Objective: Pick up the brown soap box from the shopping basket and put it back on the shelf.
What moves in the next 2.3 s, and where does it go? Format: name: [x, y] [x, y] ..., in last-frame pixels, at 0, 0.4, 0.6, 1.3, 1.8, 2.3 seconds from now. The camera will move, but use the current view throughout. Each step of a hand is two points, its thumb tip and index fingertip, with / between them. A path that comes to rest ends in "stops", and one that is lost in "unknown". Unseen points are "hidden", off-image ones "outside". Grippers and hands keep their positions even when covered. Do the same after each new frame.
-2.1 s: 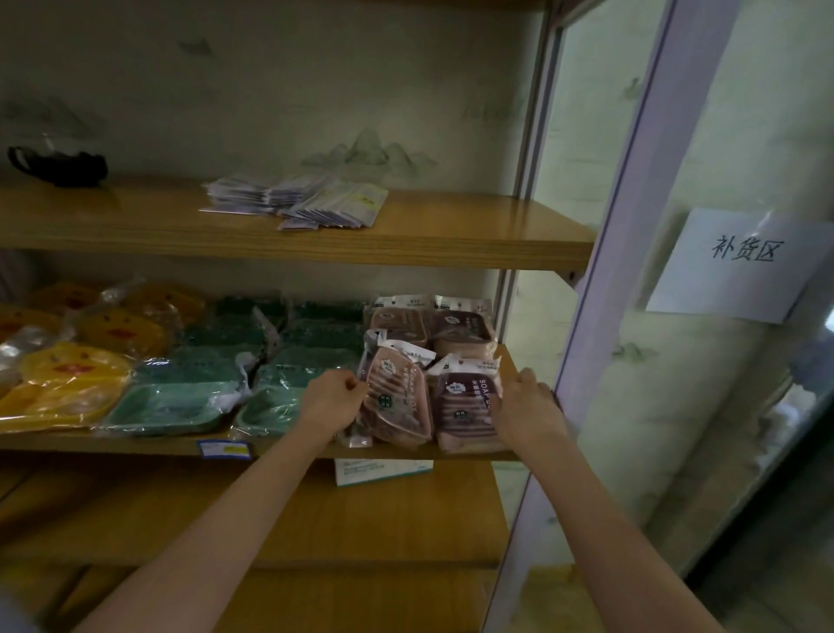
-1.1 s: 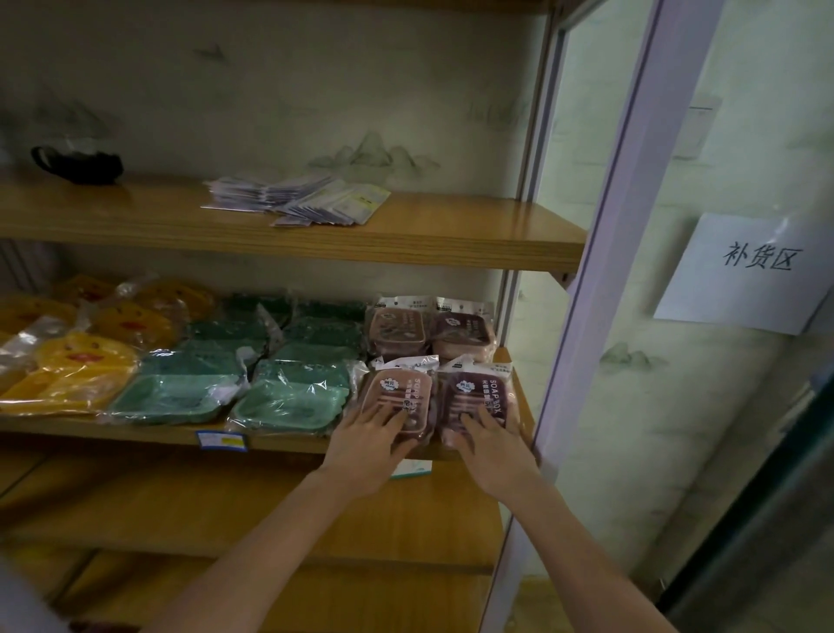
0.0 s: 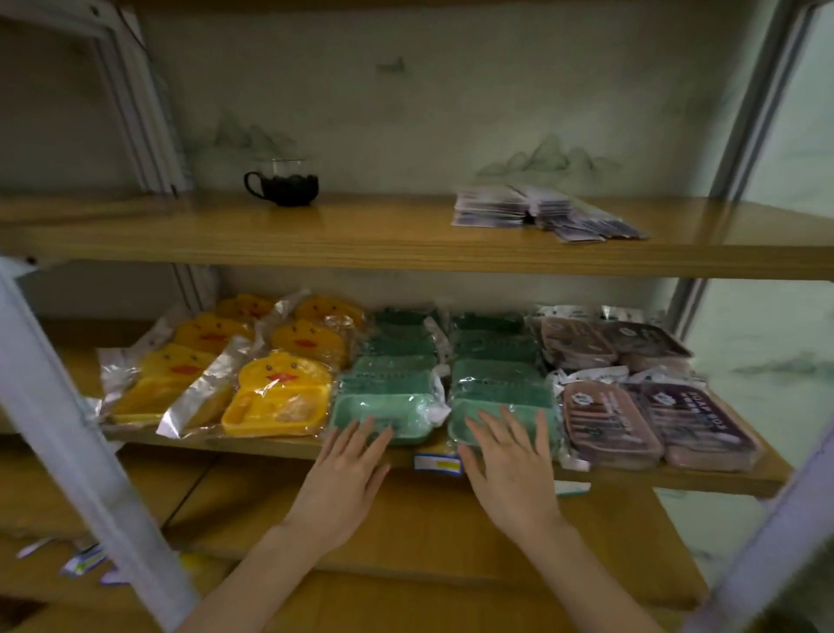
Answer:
left hand: [383, 449]/[380, 448] [372, 446]/[378, 455] [381, 462]/[387, 439] [167, 422]/[175, 393] [170, 431]/[186, 398] [151, 424]/[155, 379]
right hand: [463, 428]/[465, 438] [459, 426]/[456, 442] [446, 431]/[454, 418] [237, 430]/[235, 392] [228, 481]/[245, 431] [212, 442]/[228, 391]

